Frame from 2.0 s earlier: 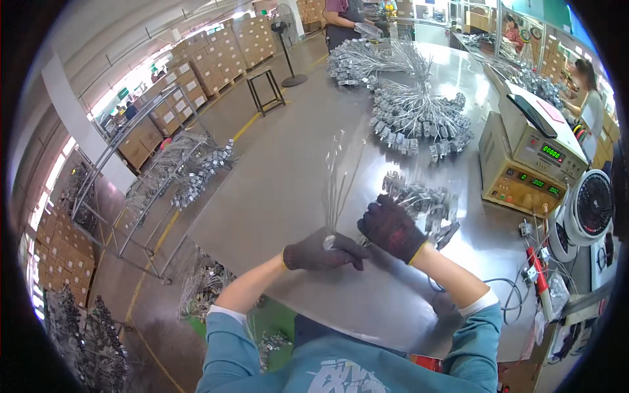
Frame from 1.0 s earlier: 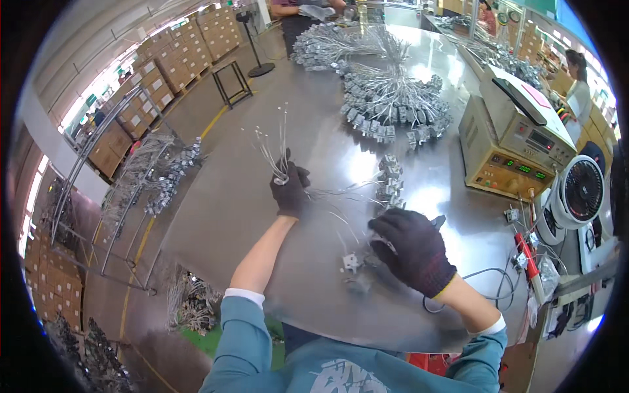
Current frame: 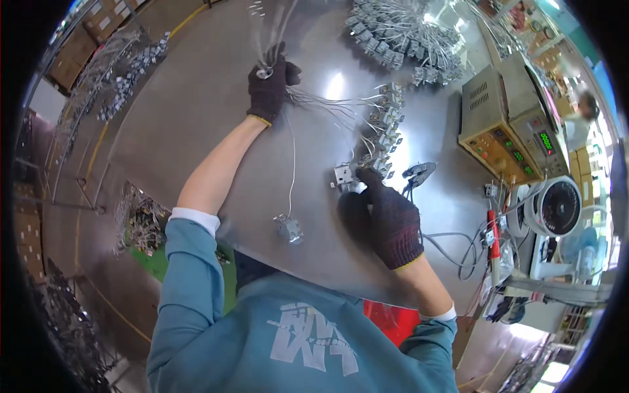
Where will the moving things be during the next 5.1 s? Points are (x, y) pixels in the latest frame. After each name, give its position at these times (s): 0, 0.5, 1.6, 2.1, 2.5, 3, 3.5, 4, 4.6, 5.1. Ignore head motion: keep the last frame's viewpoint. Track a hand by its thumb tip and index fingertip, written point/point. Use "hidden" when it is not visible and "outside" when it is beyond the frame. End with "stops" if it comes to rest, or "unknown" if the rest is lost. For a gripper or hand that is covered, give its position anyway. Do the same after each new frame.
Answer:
small bundle of metal thermostats with capillary tubes: (344, 133) (350, 136) (337, 130) (322, 133) (311, 148) (318, 162) (340, 169) (347, 181) (354, 187) (358, 187)
black test probe with cable: (419, 174) (419, 174) (419, 174) (419, 174) (419, 174) (419, 174) (419, 174) (422, 177) (426, 180) (434, 184)
left hand: (281, 54)/(285, 46) (305, 68)/(304, 48) (289, 67)/(292, 57) (285, 70)/(287, 58) (277, 79)/(264, 65) (290, 145)/(302, 121) (350, 147)/(364, 131) (343, 167)/(350, 157) (348, 163)/(352, 153) (349, 159)/(353, 151)
right hand: (352, 207)/(353, 184) (356, 191)/(373, 164) (374, 97)/(379, 74) (361, 118)/(367, 111) (353, 137)/(362, 115) (350, 142)/(360, 119) (374, 134)/(377, 118) (412, 169)/(412, 146) (421, 184)/(426, 162) (440, 194)/(437, 177)

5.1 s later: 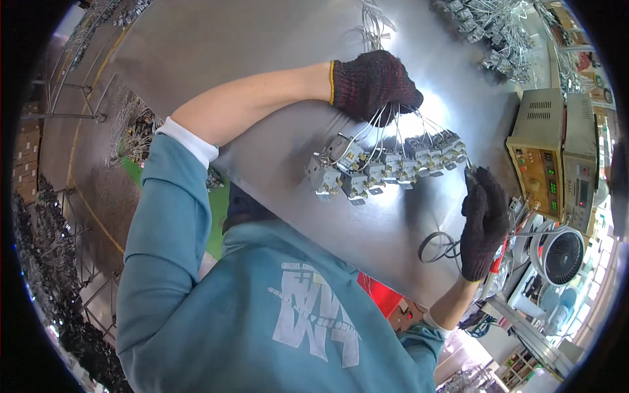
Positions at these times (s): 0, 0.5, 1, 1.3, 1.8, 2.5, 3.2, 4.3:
small bundle of metal thermostats with capillary tubes: (388, 147) (386, 148) (385, 146) (386, 147) (388, 146) (396, 142) (401, 140) (405, 133)
black test probe with cable: (472, 177) (465, 171) (465, 165) (458, 173) (450, 180) (449, 166) (452, 166) (441, 167)
left hand: (388, 113)/(396, 106) (387, 111)/(396, 104) (388, 112)/(395, 104) (388, 112)/(395, 106) (388, 113)/(397, 106) (390, 112)/(399, 100) (395, 108)/(402, 96) (393, 100)/(403, 86)
right hand: (476, 192)/(478, 172) (462, 177)/(472, 161) (460, 178)/(470, 162) (452, 183)/(463, 167) (448, 189)/(457, 174) (447, 178)/(454, 163) (449, 181)/(456, 164) (443, 181)/(449, 166)

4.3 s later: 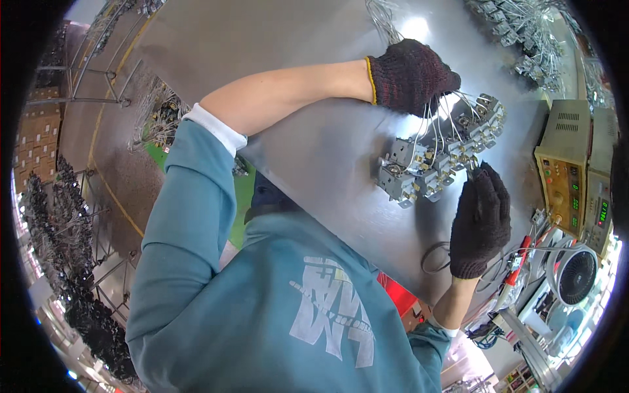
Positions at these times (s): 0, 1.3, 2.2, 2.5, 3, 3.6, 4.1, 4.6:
small bundle of metal thermostats with capillary tubes: (438, 136) (444, 132) (447, 125) (450, 122) (454, 122) (456, 123) (440, 106) (438, 104)
black test probe with cable: (473, 172) (461, 183) (452, 193) (451, 203) (449, 200) (459, 168) (441, 155) (431, 158)
left hand: (429, 101)/(439, 88) (435, 103)/(443, 86) (434, 94)/(439, 80) (434, 91)/(436, 76) (439, 93)/(440, 74) (440, 99)/(443, 76) (424, 84)/(429, 71) (413, 78)/(428, 68)
right hand: (473, 186)/(481, 172) (465, 196)/(470, 180) (453, 213)/(456, 197) (455, 217)/(459, 199) (446, 216)/(452, 199) (470, 175)/(466, 157) (440, 178)/(446, 159) (428, 181)/(437, 159)

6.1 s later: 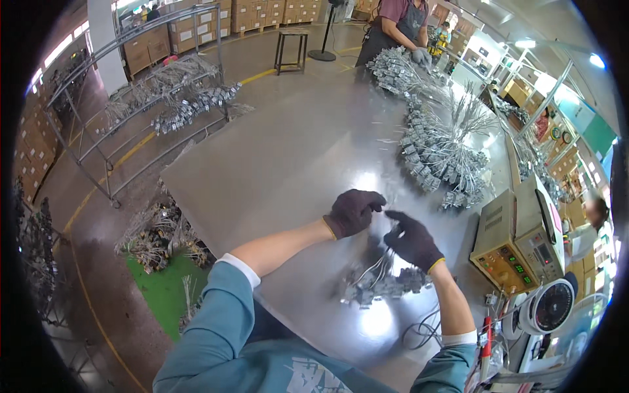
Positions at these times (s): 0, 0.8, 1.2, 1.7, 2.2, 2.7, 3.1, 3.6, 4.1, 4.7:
small bundle of metal thermostats with capillary tubes: (383, 270) (440, 181) (447, 153) (437, 155) hidden hidden hidden hidden hidden hidden
large bundle of metal thermostats with capillary tubes: (189, 309) (189, 309) (189, 309) (189, 309) (189, 309) (189, 309) (189, 309) (189, 309) (210, 315) (187, 290)
left hand: (368, 209)/(382, 205) (365, 208)/(375, 201) (367, 206)/(376, 199) (369, 201)/(379, 195) (353, 229)/(363, 219) (174, 274)/(171, 267) (195, 324)/(186, 322) (203, 316)/(191, 311) (203, 310)/(205, 312) (167, 293)/(167, 298)
right hand: (386, 239)/(391, 212) (412, 196)/(425, 174) (424, 167)/(432, 150) (406, 171)/(421, 150) (361, 196)/(363, 173) (270, 213)/(266, 199) (211, 221)/(202, 209) (200, 215)/(197, 202) (217, 211)/(209, 198) (229, 214)/(224, 198)

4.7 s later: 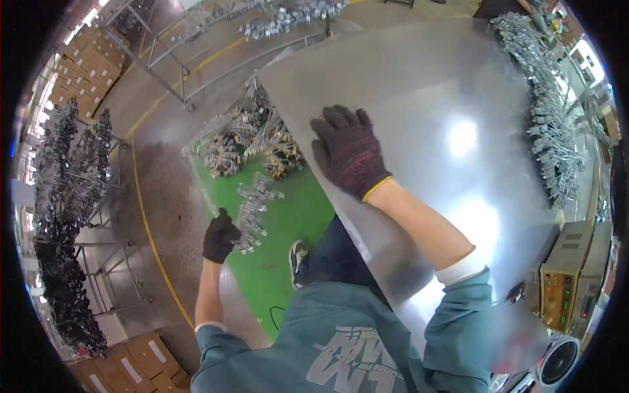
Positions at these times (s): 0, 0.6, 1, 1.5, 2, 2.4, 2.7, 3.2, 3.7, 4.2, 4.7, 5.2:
large bundle of metal thermostats with capillary tubes: (246, 216) (241, 293) (457, 193) (468, 191) (468, 179) (451, 171) (456, 180) (485, 195) (488, 221) (494, 228) (483, 229) (474, 228)
left hand: (222, 217)/(221, 222) (126, 172)/(188, 264) (551, 291)/(554, 210) (450, 249)/(468, 241) (430, 189)/(435, 182) (424, 196)/(433, 188) (423, 213)/(439, 200) (470, 210)/(473, 202) (485, 177)/(494, 181) (485, 175)/(495, 179) (483, 178)/(493, 182) (487, 182)/(493, 182)
right hand: (320, 145)/(317, 123) (314, 319)/(295, 271) (439, 251)/(452, 207) (428, 201)/(432, 190) (407, 175)/(406, 170) (404, 182)/(400, 166) (415, 204)/(417, 187) (491, 298)/(513, 276) (504, 287)/(544, 267) (487, 280)/(511, 261) (445, 301)/(464, 277) (520, 256)/(535, 243)

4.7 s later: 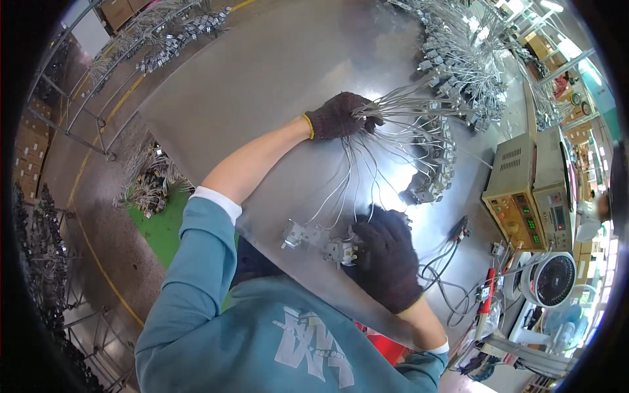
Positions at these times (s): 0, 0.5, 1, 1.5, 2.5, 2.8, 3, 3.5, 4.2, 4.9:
large bundle of metal thermostats with capillary tubes: (383, 172) (378, 175) (365, 167) (367, 165) (361, 180) (362, 179) (361, 178) (359, 180) (361, 179) (354, 182)
left hand: (364, 121)/(378, 122) (370, 124)/(377, 122) (369, 116)/(368, 114) (359, 114)/(366, 116) (357, 117)/(371, 119) stops
right hand: (356, 258)/(362, 226) (437, 186)/(453, 168) (439, 189)/(457, 164) (423, 195)/(440, 167) (411, 218)/(418, 187) (392, 222)/(390, 199) (411, 213)/(409, 196) (429, 202)/(453, 175) (407, 224)/(425, 196) (421, 182)/(436, 157)

